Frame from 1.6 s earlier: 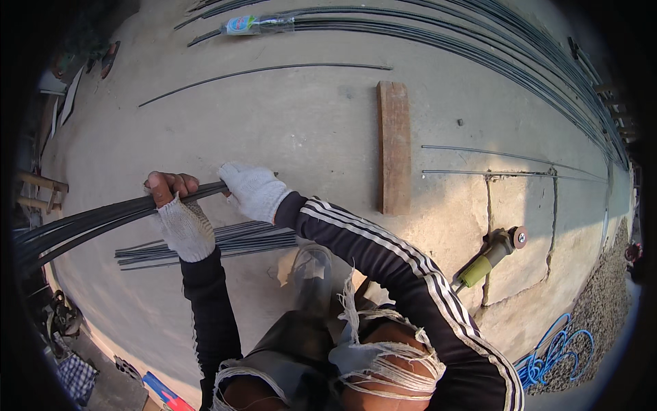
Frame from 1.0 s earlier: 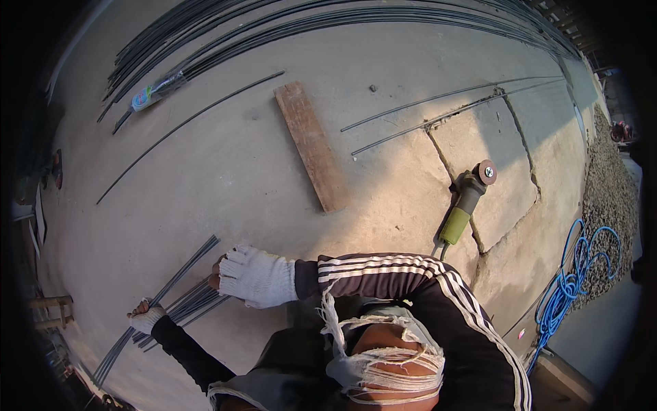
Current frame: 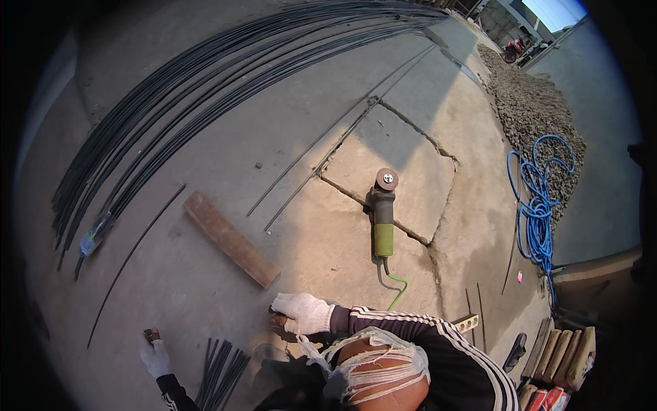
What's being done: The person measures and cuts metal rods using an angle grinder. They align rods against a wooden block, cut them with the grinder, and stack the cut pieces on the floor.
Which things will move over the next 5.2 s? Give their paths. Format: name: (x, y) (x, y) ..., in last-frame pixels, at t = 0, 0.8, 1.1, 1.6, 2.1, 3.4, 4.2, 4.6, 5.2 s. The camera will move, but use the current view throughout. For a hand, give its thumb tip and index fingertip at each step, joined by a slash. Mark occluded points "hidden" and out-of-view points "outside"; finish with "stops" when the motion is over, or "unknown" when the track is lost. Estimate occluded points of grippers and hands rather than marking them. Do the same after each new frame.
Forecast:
pair of long metal rods with bent end: (354, 115) (353, 121) (351, 127) (360, 114) (359, 124) (270, 214) (255, 229) (259, 227) (263, 225)
left hand: (152, 331)/(150, 333) (284, 213)/(267, 190) (278, 211)/(274, 204) (286, 201)/(279, 199) (262, 251)/(257, 242) (156, 355)/(158, 351) (154, 358)/(154, 355) stops
right hand: (277, 322)/(278, 312) (295, 321)/(284, 311) (292, 319)/(280, 308) (302, 238)/(300, 239) (321, 157)/(312, 161) (246, 231)/(244, 225) (262, 211)/(265, 208) (267, 206)/(270, 203) (270, 202)/(273, 200)

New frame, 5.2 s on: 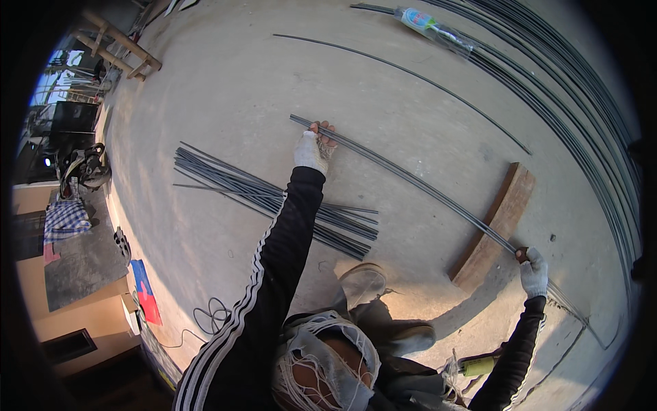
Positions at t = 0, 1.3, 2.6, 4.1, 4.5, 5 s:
pair of long metal rods with bent end: (483, 226) (488, 243) (498, 236) (507, 246) stops
left hand: (311, 125)/(315, 125) (280, 116)/(278, 111) (304, 118)/(307, 117) (343, 220)/(341, 211) (360, 151)/(359, 146) (421, 89)/(428, 78)
right hand: (520, 254)/(521, 255) (515, 260)/(511, 252) (524, 258)/(522, 258) (491, 285)/(493, 278) (452, 290)/(456, 287) (408, 296)/(415, 288)

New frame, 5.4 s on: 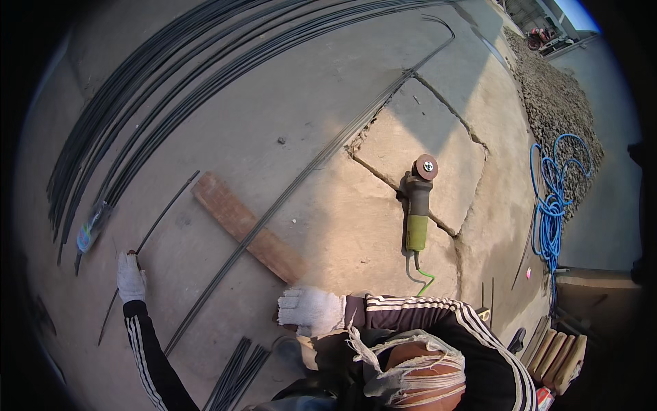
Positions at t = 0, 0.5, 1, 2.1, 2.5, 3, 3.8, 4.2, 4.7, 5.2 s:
pair of long metal rods with bent end: (308, 171) (308, 171) (308, 171) (290, 183) (283, 186) stops
single short metal rod: (137, 252) (226, 303) (301, 320) (218, 276) (214, 279) stops
left hand: (135, 268)/(129, 250) (213, 334)/(210, 310) (211, 399)/(204, 392) (197, 326)/(191, 321) (189, 333)/(183, 327) (182, 335)/(173, 333) (163, 355)/(164, 353) (163, 355)/(164, 352) (163, 355)/(163, 351) (162, 355)/(158, 350)
right hand: (292, 328)/(282, 319) (259, 313)/(244, 300) (366, 286)/(351, 276) (338, 170)/(327, 163) (320, 177)/(302, 171) (319, 172)/(302, 169) (316, 170)/(302, 169) (318, 170)/(302, 169) (321, 168)/(302, 167) (322, 166)/(302, 163)

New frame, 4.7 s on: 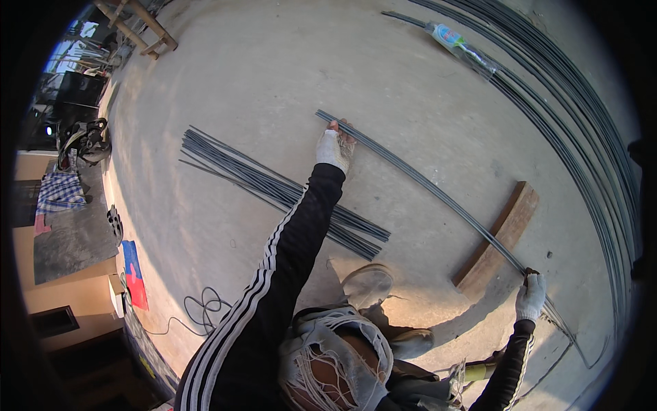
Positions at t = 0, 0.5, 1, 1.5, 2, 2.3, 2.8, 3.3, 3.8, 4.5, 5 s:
pair of long metal rods with bent end: (496, 244) (494, 241) (493, 239) (493, 239) (492, 239) (491, 239) (506, 250) (521, 268) (518, 267) stops
single short metal rod: (439, 193) (438, 192) (439, 192) (439, 193) (437, 192) (437, 192) (443, 200) (460, 219) (460, 219) (457, 219) (454, 216)
left hand: (332, 121)/(334, 121) (330, 119)/(333, 114) (310, 113)/(330, 104) (315, 110)/(328, 105) (316, 110)/(326, 106) (316, 111)/(325, 107) (311, 111)/(318, 109) (301, 103)/(305, 102) (300, 102)/(303, 101) (295, 103)/(297, 102) (292, 103)/(297, 98)
right hand: (527, 288)/(529, 272) (527, 288)/(530, 271) (527, 287)/(530, 272) (526, 289)/(529, 271) (526, 289)/(530, 272) (527, 289)/(530, 271) (520, 288)/(526, 277) (511, 281)/(519, 271) (514, 282)/(517, 271) (507, 280)/(518, 266) (508, 277)/(518, 264)

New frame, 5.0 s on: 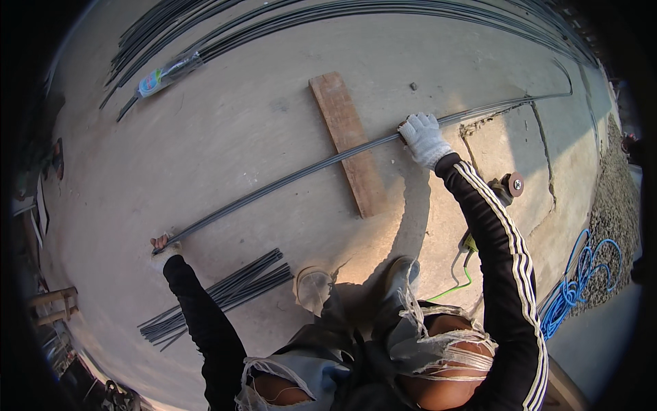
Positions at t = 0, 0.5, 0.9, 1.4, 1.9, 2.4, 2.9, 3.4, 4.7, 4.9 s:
pair of long metal rods with bent end: (388, 139) (390, 137) (429, 123) (439, 121) (455, 117) (447, 118) (449, 119) stops
single short metal rod: (308, 170) (326, 159) hidden hidden hidden hidden hidden hidden hidden hidden
left hand: (151, 245)/(149, 239) (124, 204)/(124, 193) (440, 104)/(430, 92) (449, 124)/(441, 120) stops
right hand: (406, 145)/(400, 127) (397, 146)/(393, 132) (384, 143)/(379, 130) (351, 152)/(343, 145) (394, 181)/(388, 168) (382, 180)/(379, 165) (466, 140)/(469, 139) (469, 118)/(469, 116) stops

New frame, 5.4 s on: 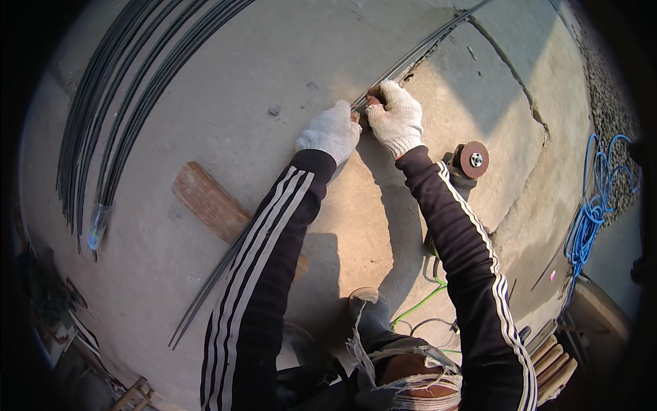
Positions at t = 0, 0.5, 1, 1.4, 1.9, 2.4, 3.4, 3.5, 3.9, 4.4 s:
left hand: (353, 117)/(342, 116) (352, 117)/(341, 116) (350, 117)/(340, 117) (349, 128)/(343, 117) (351, 128)/(345, 119) (354, 130)/(344, 120) stops
right hand: (372, 100)/(374, 96) (381, 86)/(379, 78) (374, 83)/(368, 79) (371, 86)/(366, 82) (370, 86)/(364, 84) (365, 90)/(359, 84) (371, 90)/(361, 82) stops

